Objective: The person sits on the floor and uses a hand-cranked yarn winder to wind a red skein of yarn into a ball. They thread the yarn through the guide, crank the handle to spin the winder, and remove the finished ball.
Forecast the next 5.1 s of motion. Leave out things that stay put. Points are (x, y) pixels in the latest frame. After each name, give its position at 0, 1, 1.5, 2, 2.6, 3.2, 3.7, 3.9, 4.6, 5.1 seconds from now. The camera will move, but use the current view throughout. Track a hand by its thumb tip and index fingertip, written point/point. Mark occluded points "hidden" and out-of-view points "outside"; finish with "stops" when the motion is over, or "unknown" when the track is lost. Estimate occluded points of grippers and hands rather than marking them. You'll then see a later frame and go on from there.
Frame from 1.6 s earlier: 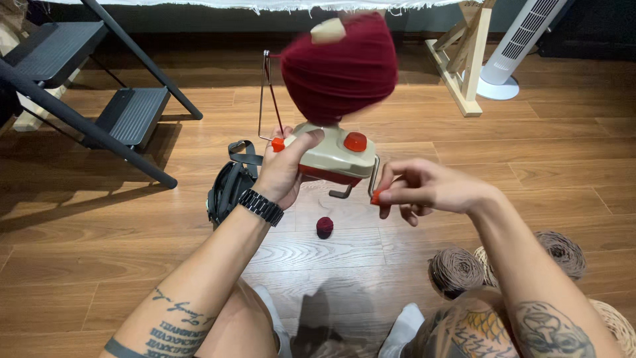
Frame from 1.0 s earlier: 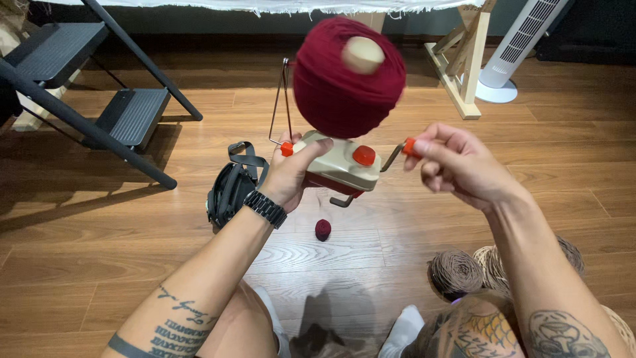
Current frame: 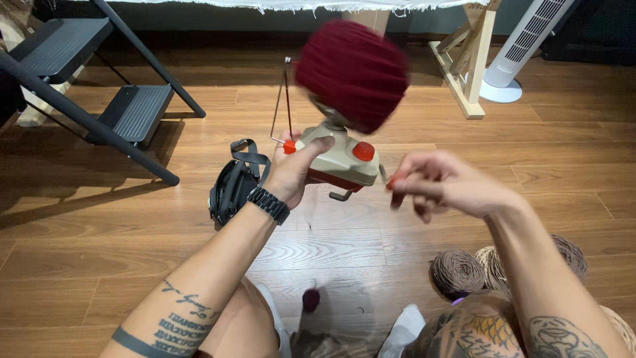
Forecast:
large red yarn ball: (352, 75) (351, 80) (358, 82) (350, 66) (345, 72) (344, 62) (353, 84) (346, 79) (360, 88) (347, 77)
right hand: (396, 175)/(396, 181) (381, 205)/(381, 208) (414, 138)/(411, 138) (381, 198)/(383, 206) (417, 133)/(413, 133) (390, 162)/(387, 163) (406, 160)/(400, 162) (382, 201)/(382, 210) (409, 150)/(406, 146) (391, 186)/(387, 187)

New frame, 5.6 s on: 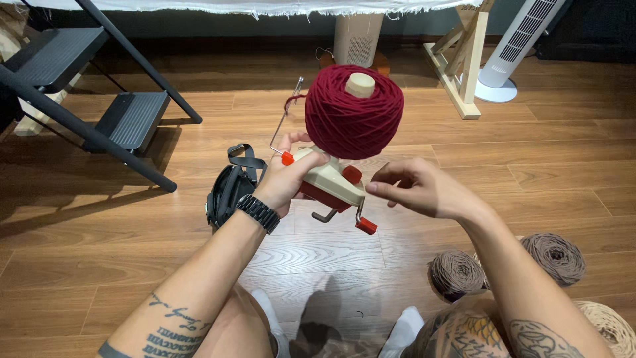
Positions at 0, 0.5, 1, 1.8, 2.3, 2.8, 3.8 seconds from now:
hand-cranked yarn winder: (328, 183) (326, 193) (338, 209) (328, 194) (325, 220) (328, 227) (310, 142)
large red yarn ball: (354, 112) (354, 130) (364, 170) (360, 135) (383, 192) (395, 210) (377, 112)
left hand: (327, 157)/(307, 141) (331, 168)/(323, 147) (359, 182)/(354, 157) (331, 159)/(331, 148) (347, 187)/(353, 179) (340, 162)/(361, 191) (334, 40)/(348, 89)
right hand: (369, 191)/(367, 191) (382, 155)/(384, 155) (363, 137)/(355, 134) (377, 169)/(369, 163) (403, 137)/(398, 130) (440, 119)/(429, 114) (333, 196)/(323, 197)

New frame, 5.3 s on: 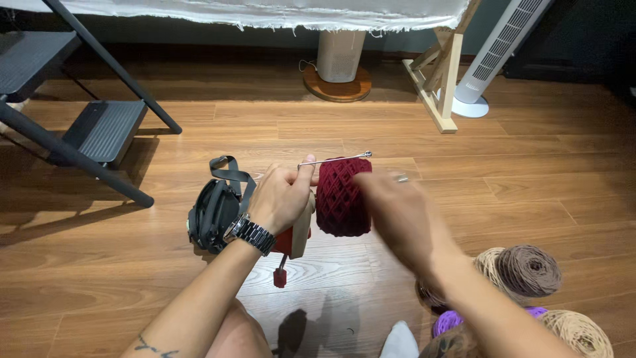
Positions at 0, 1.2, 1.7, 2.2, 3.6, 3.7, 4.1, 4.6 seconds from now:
hand-cranked yarn winder: (297, 227) (322, 213) (328, 215) (329, 216) (331, 218) (330, 218) (319, 226) (327, 217)
large red yarn ball: (344, 197) (366, 149) (375, 150) (377, 153) (380, 159) (381, 159) (396, 206) (402, 240)
left hand: (316, 157)/(321, 191) (284, 155)/(324, 171) (291, 155)/(330, 170) (297, 152)/(336, 170) (295, 153)/(337, 172) (296, 153)/(337, 172) (311, 147)/(345, 176) (334, 185)/(351, 211)
right hand: (374, 188)/(356, 178) (398, 169)/(394, 161) (423, 159)/(414, 157) (425, 162)/(420, 161) (427, 183)/(424, 172) (427, 180)/(431, 172) (458, 214)/(432, 146) (434, 284)/(418, 186)

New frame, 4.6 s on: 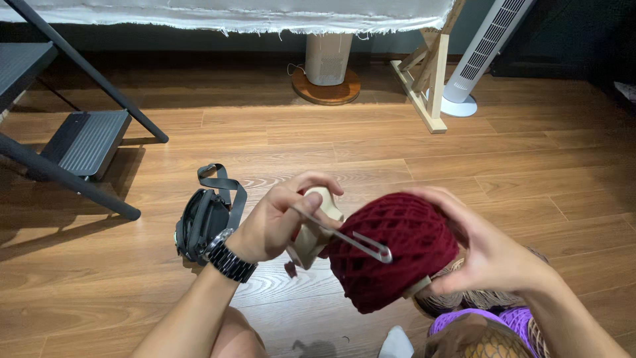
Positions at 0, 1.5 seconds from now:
hand-cranked yarn winder: (312, 231) (333, 223)
large red yarn ball: (392, 251) (410, 296)
left hand: (318, 199)/(337, 223) (332, 227)/(336, 251)
right hand: (425, 296)/(406, 194) (440, 334)/(409, 238)

